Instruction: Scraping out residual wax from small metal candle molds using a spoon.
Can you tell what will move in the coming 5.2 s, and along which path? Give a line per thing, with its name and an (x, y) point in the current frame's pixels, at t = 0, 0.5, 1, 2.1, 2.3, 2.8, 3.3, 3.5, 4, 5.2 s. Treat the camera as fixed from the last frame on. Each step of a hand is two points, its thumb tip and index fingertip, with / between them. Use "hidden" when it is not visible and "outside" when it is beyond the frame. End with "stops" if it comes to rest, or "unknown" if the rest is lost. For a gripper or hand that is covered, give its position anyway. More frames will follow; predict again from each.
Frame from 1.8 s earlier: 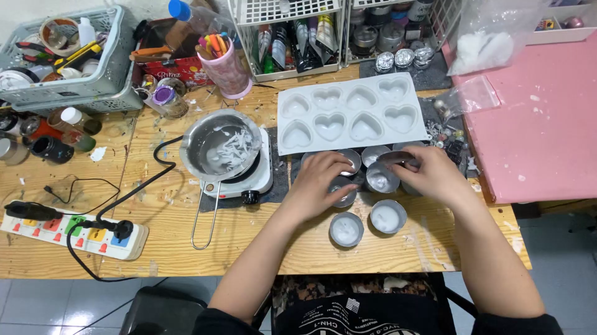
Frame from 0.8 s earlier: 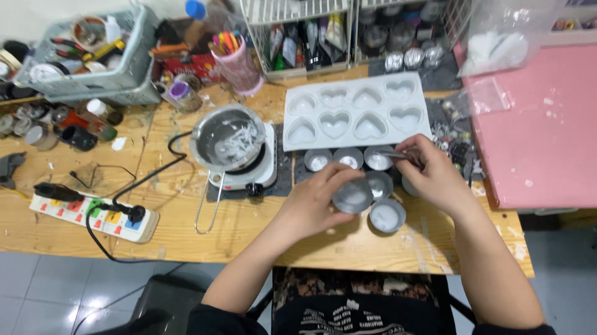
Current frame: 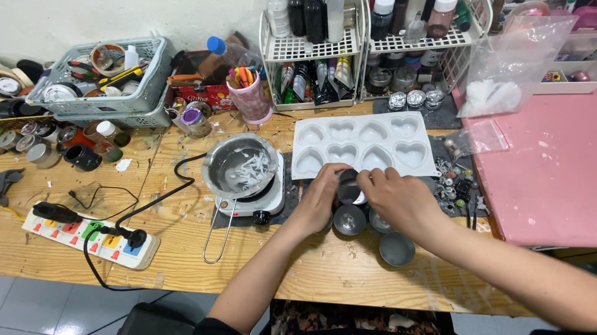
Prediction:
small round metal candle mold: (348, 187) (338, 198) (344, 199) (331, 180) (329, 178) (327, 179) (319, 184) (318, 183) (319, 185) (335, 198)
metal spoon: (352, 179) (383, 210) (417, 244) (245, 142) (267, 143) (331, 169) (319, 170) (318, 172) (324, 184) (346, 187)
left hand: (335, 175)/(348, 168) (324, 174)/(344, 185) (333, 187)/(348, 185) (310, 168)/(322, 170) (303, 163)/(322, 153) (302, 171)/(325, 164) (295, 173)/(316, 173) (290, 169)/(315, 170) (294, 169)/(319, 172) (321, 176)/(338, 190)
right hand: (382, 191)/(376, 178) (361, 203)/(361, 200) (346, 207)/(351, 207) (239, 166)/(265, 136) (269, 147)/(284, 136) (358, 179)/(356, 173) (343, 183)/(340, 177) (345, 182)/(342, 175) (355, 194)/(351, 187) (360, 208)/(360, 207)

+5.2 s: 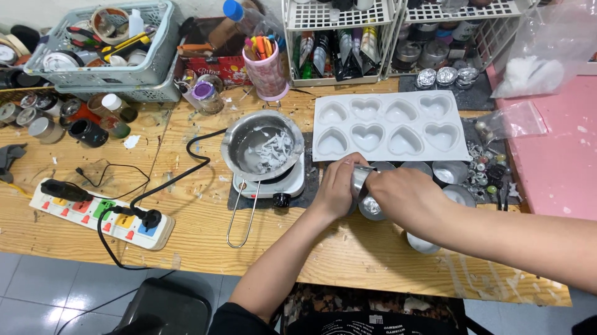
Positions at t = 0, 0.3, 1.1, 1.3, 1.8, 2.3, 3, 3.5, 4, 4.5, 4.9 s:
small round metal candle mold: (361, 181) (363, 179) (354, 172) (341, 163) (360, 165) (352, 173) (357, 179) (365, 182) (364, 188) (366, 178) (342, 166)
metal spoon: (372, 169) (387, 183) (436, 226) (404, 195) (280, 119) (361, 171) (365, 171) (390, 190) (417, 211) (446, 234) (344, 154)
left hand: (348, 157)/(365, 172) (350, 160)/(366, 171) (331, 160)/(362, 157) (314, 154)/(341, 147) (334, 148)/(358, 143) (324, 153)/(357, 154) (340, 163)/(362, 167) (354, 164)/(370, 173) (357, 165)/(371, 178) (351, 166)/(370, 166) (321, 149)/(342, 155)
right hand: (387, 192)/(387, 190) (385, 192)/(386, 191) (361, 179)/(369, 201) (350, 163)/(359, 185) (278, 142)/(303, 114) (389, 179)/(385, 167) (386, 195)/(381, 187) (385, 202)/(385, 201) (384, 201)/(380, 195) (372, 193)/(384, 200) (339, 152)/(346, 173)

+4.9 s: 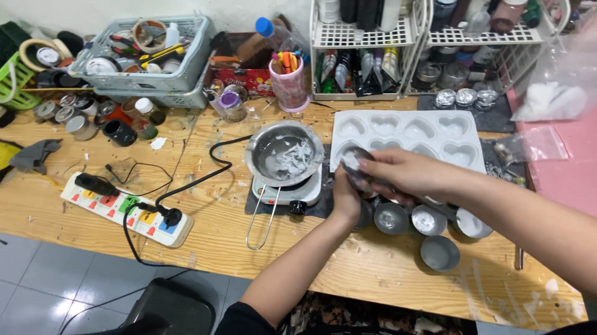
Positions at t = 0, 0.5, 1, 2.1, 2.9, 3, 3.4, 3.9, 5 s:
small round metal candle mold: (359, 179) (369, 177) (367, 181) (363, 179) (377, 206) (376, 207) (389, 204) (389, 193) (364, 179)
metal spoon: (364, 166) (314, 127) (385, 176) (362, 177) hidden hidden hidden (456, 250) (347, 140)
left hand: (339, 161)/(359, 167) (345, 155)/(371, 157) (348, 159)/(373, 161) (345, 165)/(365, 162) (378, 183)/(386, 197) (376, 185)/(386, 201) (384, 184)/(395, 195) (376, 176)/(390, 178) (338, 155)/(373, 163)
right hand: (359, 164)/(364, 185) (309, 139)/(329, 127) (401, 185)/(399, 172) (387, 189)/(389, 187) (409, 226)/(400, 213) (415, 231)/(401, 214) (412, 221)/(407, 217) (385, 203)/(398, 223) (359, 144)/(359, 142)

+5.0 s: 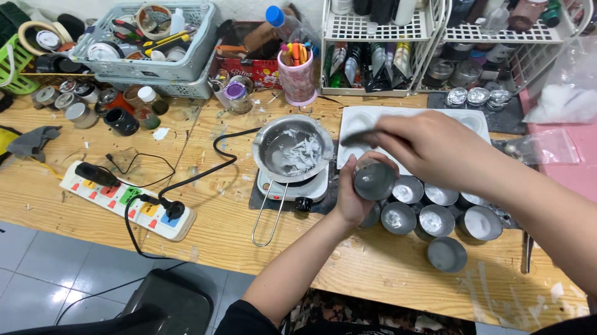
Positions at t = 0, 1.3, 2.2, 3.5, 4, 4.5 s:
small round metal candle mold: (375, 180) (379, 181) (382, 180) (389, 196) (388, 190) (376, 180)
metal spoon: (362, 139) (387, 182) (397, 178) (402, 187) (464, 247) (332, 132)
left hand: (349, 154)/(385, 164) (362, 157)/(384, 165) (363, 157)/(385, 162) (380, 172)/(392, 189) (373, 173)/(391, 178) (349, 158)/(374, 164)
right hand: (376, 144)/(375, 141) (424, 189)/(413, 169) (436, 193)/(429, 176) (413, 212)/(411, 212) (388, 197)/(393, 217) (325, 141)/(340, 142)

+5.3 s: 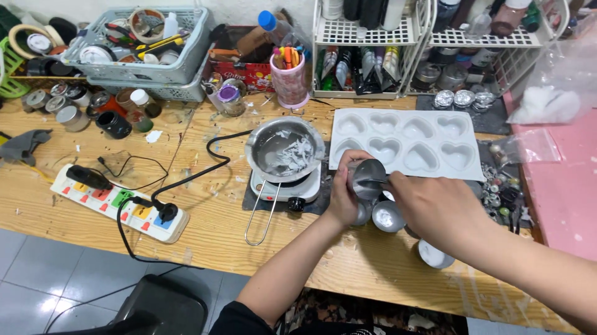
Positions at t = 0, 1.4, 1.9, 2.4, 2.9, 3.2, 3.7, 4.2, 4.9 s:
small round metal candle mold: (368, 179) (361, 180) (359, 184) (358, 181) (369, 191) (375, 201) (380, 200) (360, 178) (358, 176)
metal spoon: (377, 183) (363, 188) (363, 181) (358, 179) hidden hidden hidden (426, 200) (330, 120)
left hand: (342, 165)/(368, 161) (340, 180)/(356, 162) (336, 175)/(356, 163) (339, 170)/(359, 166) (362, 166)/(375, 181) (371, 179)/(382, 196) (372, 177)/(383, 192) (337, 161)/(361, 166) (333, 158)/(355, 151)
right hand: (397, 195)/(401, 186) (395, 200)/(393, 192) (395, 201)/(391, 190) (382, 194)/(385, 191) (388, 202)/(392, 201) (399, 218)/(393, 210) (401, 215)/(393, 209) (372, 177)/(383, 196) (324, 139)/(339, 121)

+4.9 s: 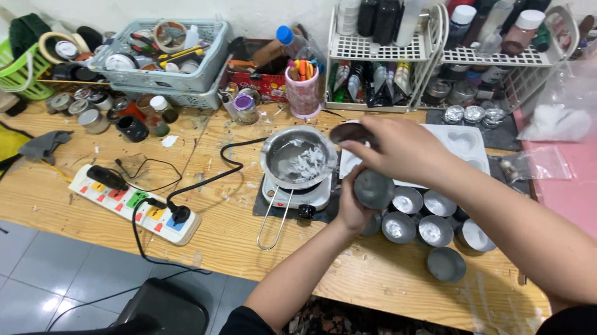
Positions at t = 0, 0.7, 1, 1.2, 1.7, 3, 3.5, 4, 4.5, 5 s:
small round metal candle mold: (373, 189) (383, 188) (386, 193) (384, 192) (389, 201) (381, 193) (387, 191) (385, 194) (382, 201) (384, 194)
metal spoon: (352, 133) (412, 190) (399, 190) (397, 189) hidden (380, 165) (339, 134) (408, 190) (404, 187) (400, 185)
left hand: (349, 170)/(371, 165) (364, 169)/(384, 172) (368, 171)/(389, 178) (370, 171)/(388, 184) (378, 177)/(386, 194) (354, 178)/(383, 188) (360, 171)/(396, 191) (363, 170)/(392, 179) (374, 179)/(391, 190) (368, 172)/(388, 187)
right hand: (345, 151)/(360, 135) (432, 197)/(426, 182) (431, 202)/(418, 185) (428, 204)/(423, 190) (421, 219)/(420, 209) (378, 165)/(389, 189) (336, 151)/(361, 139) (447, 208)/(432, 189) (417, 193)/(420, 191) (435, 196)/(431, 188)

